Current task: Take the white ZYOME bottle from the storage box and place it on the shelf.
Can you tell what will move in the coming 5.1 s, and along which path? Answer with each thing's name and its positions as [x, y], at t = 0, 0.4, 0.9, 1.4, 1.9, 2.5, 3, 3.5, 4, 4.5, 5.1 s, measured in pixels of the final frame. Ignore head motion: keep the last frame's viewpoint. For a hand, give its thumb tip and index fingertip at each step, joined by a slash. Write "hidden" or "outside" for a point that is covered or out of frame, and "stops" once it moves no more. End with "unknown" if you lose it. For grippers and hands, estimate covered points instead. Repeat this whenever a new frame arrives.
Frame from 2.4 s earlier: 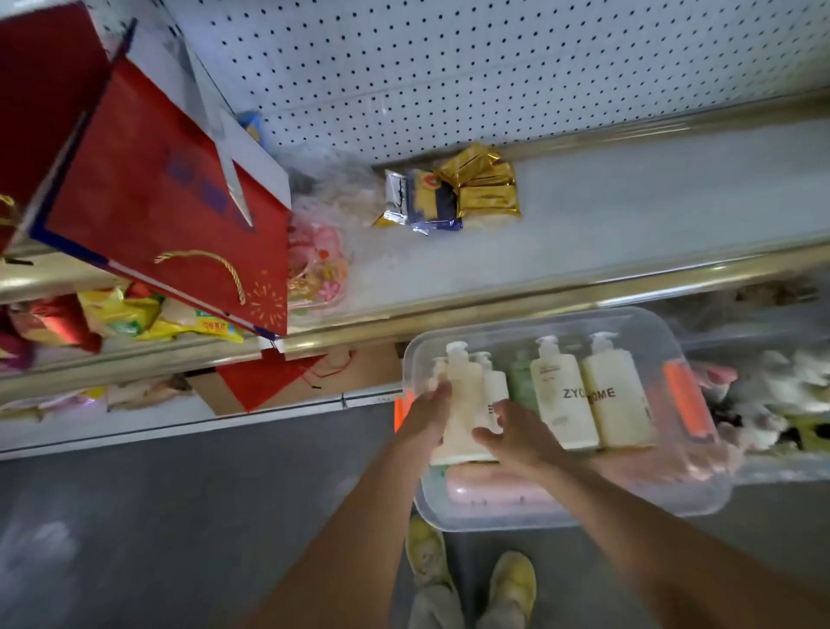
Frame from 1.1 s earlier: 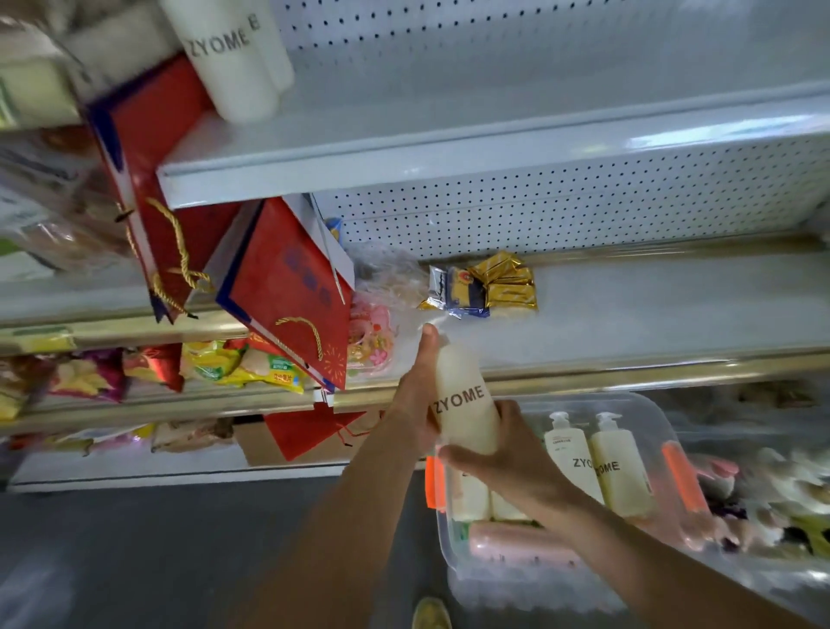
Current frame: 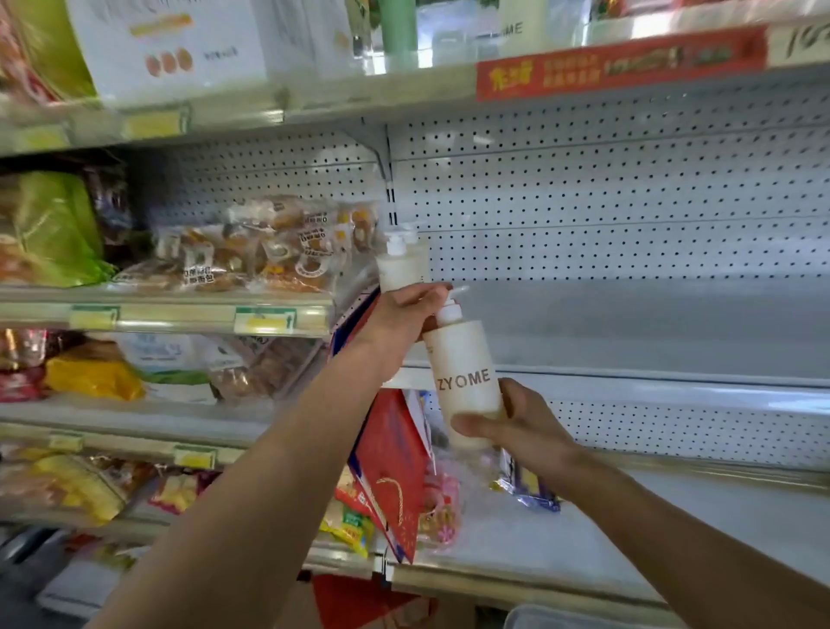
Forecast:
white ZYOME pump bottle: [463, 376] [426, 312] [401, 307] [405, 294] stops
left hand: [443, 292]/[453, 288] [415, 234]/[422, 228] [393, 241]/[404, 234] [397, 232]/[408, 227] [393, 231]/[404, 227] [419, 278]/[424, 263] [531, 481]/[526, 466] outside outside outside [637, 613]/[613, 604]
right hand: [452, 423]/[470, 392] [411, 348]/[427, 322] [382, 340]/[405, 314] [387, 325]/[412, 300] [386, 329]/[408, 305] [487, 336]/[485, 317] [634, 489]/[620, 469] outside outside outside outside

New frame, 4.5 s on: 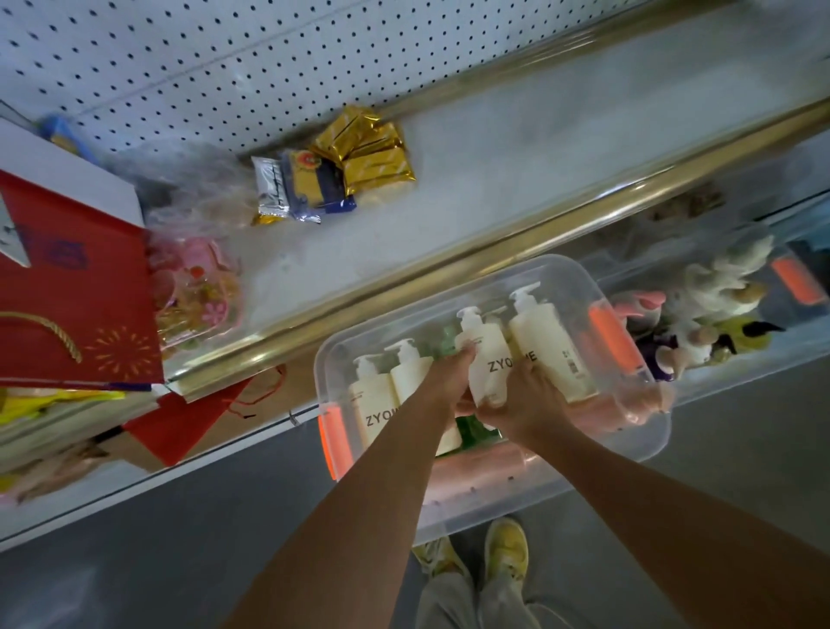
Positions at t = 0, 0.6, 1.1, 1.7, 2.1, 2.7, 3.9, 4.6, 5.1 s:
white ZYOME pump bottle: [488, 362] [425, 361] [341, 283] hidden hidden hidden hidden hidden hidden
left hand: [473, 345]/[486, 366] [417, 297]/[398, 296] [178, 67]/[220, 82] unknown
right hand: [476, 406]/[518, 360] [416, 438]/[448, 355] [359, 411]/[388, 264] unknown

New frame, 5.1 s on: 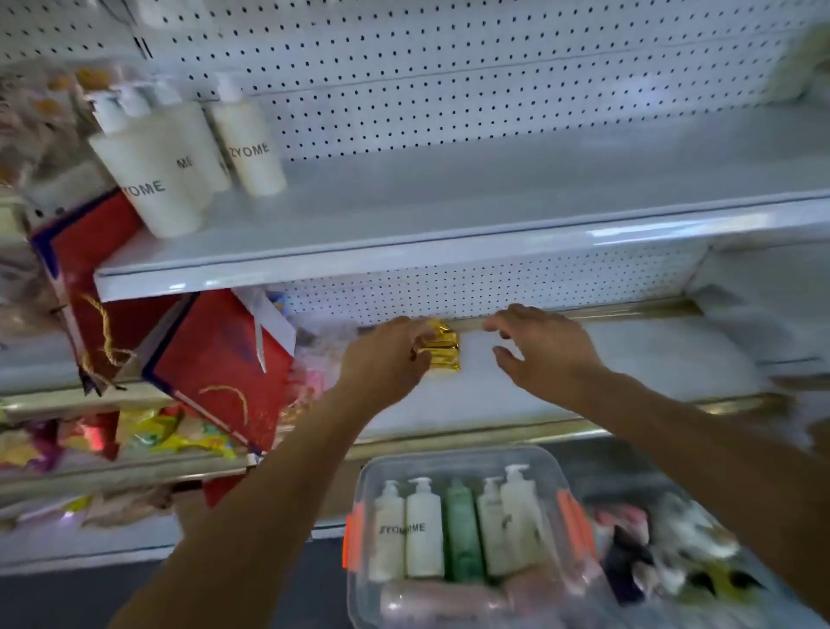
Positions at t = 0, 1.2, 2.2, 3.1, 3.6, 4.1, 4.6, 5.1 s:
white ZYOME pump bottle: [523, 519] [519, 510] [458, 429] [275, 205] [198, 153] [196, 147] [204, 147] [209, 150]
left hand: [428, 350]/[435, 338] [496, 490]/[509, 506] [441, 363]/[436, 359] [273, 100]/[260, 96] [206, 79]/[194, 64] [208, 79]/[195, 73] [197, 81]/[202, 85] [186, 82]/[195, 89]
right hand: [494, 341]/[482, 320] [498, 541]/[532, 512] [449, 481]/[446, 444] [284, 272]/[301, 224] [226, 223]/[241, 181] [207, 206]/[231, 169] [204, 201]/[237, 166] [218, 204]/[253, 166]

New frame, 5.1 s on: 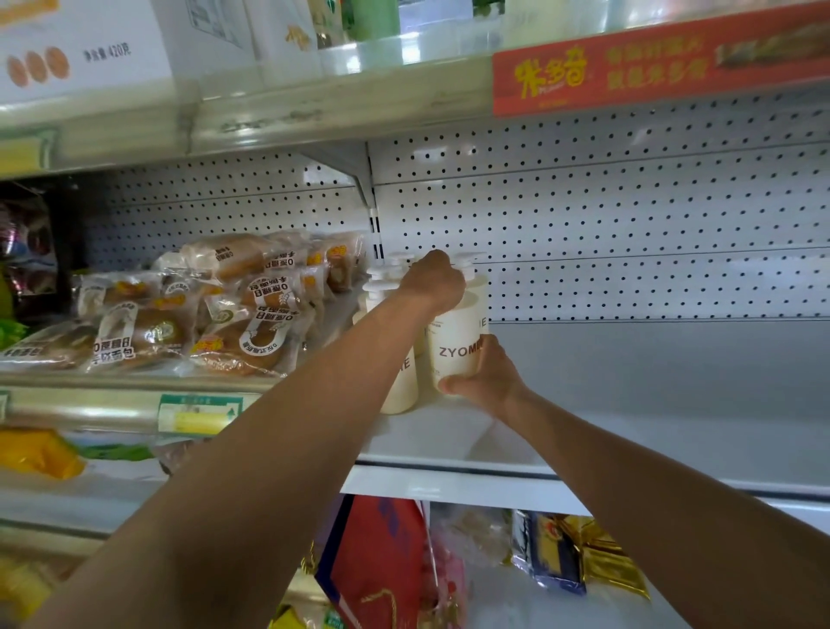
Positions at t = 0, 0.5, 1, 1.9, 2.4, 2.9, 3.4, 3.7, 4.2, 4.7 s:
white ZYOME pump bottle: [456, 341] [473, 358] stops
white ZYOME pump bottle: outside outside outside outside outside outside outside outside outside [567, 477]
left hand: [447, 277]/[450, 280] [498, 325]/[505, 298] outside/[656, 624] outside outside outside outside outside [739, 553]/[741, 543] [529, 358]/[532, 338]
right hand: [439, 387]/[472, 345] [579, 418]/[567, 390] outside outside outside outside outside outside outside [559, 583]/[566, 462]

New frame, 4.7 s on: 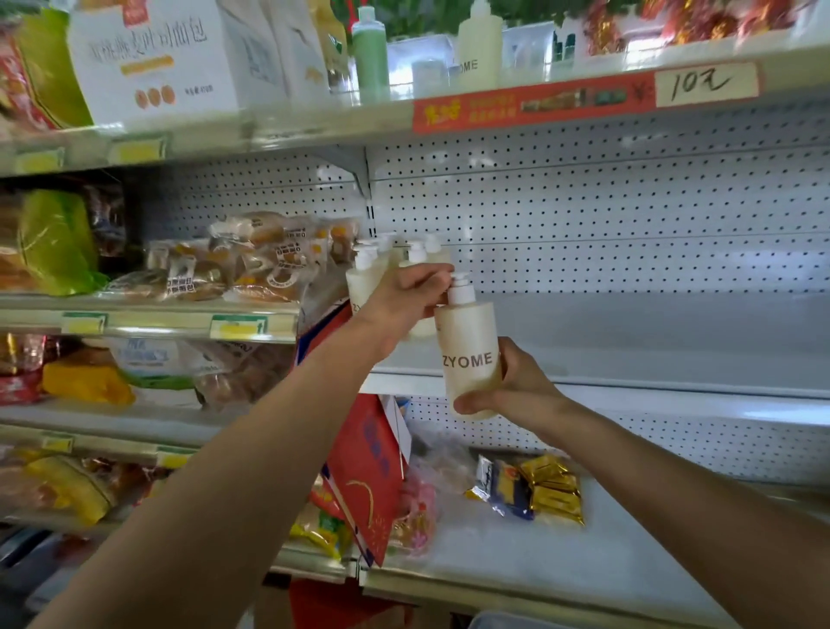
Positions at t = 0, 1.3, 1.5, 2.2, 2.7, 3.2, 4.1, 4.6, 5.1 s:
white ZYOME pump bottle: [468, 354] [416, 306] stops
left hand: [445, 277]/[452, 270] [403, 248]/[413, 242] [404, 247]/[413, 242] [430, 311]/[429, 296] [523, 533]/[513, 517] outside outside outside [514, 596]/[518, 610]
right hand: [456, 409]/[473, 350] [394, 343]/[426, 307] [394, 343]/[425, 310] [502, 357]/[499, 335] [612, 536]/[600, 514] outside outside outside outside

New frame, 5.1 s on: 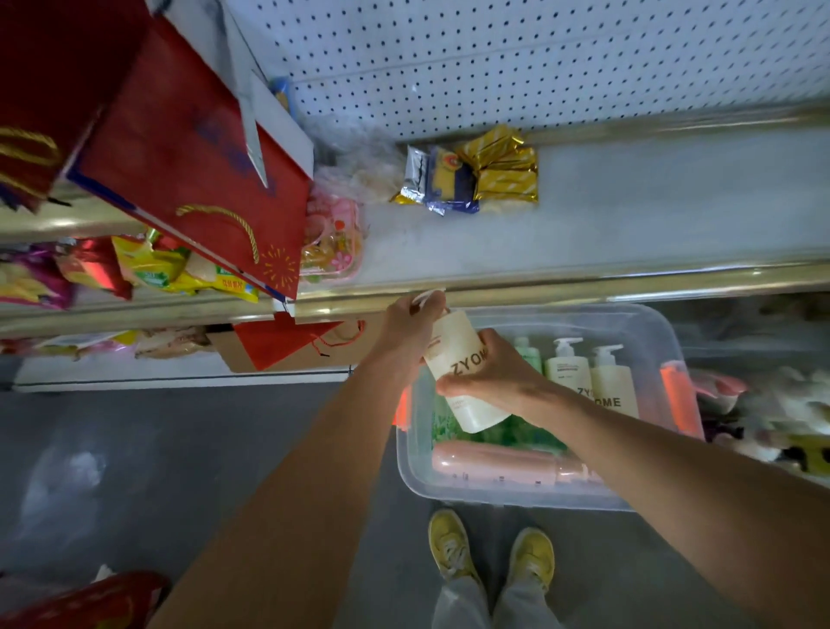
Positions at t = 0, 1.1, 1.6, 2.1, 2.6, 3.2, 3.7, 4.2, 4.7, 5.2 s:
white ZYOME pump bottle: [463, 368] outside outside outside outside outside outside outside hidden hidden
white ZYOME pump bottle: [568, 376] [568, 376] [568, 376] [568, 376] [568, 376] [568, 376] [568, 376] [568, 376] [568, 376] [575, 397]
right hand: [441, 393]/[457, 353] [332, 142]/[372, 19] outside outside outside outside outside outside [630, 367]/[625, 354] [569, 394]/[590, 382]

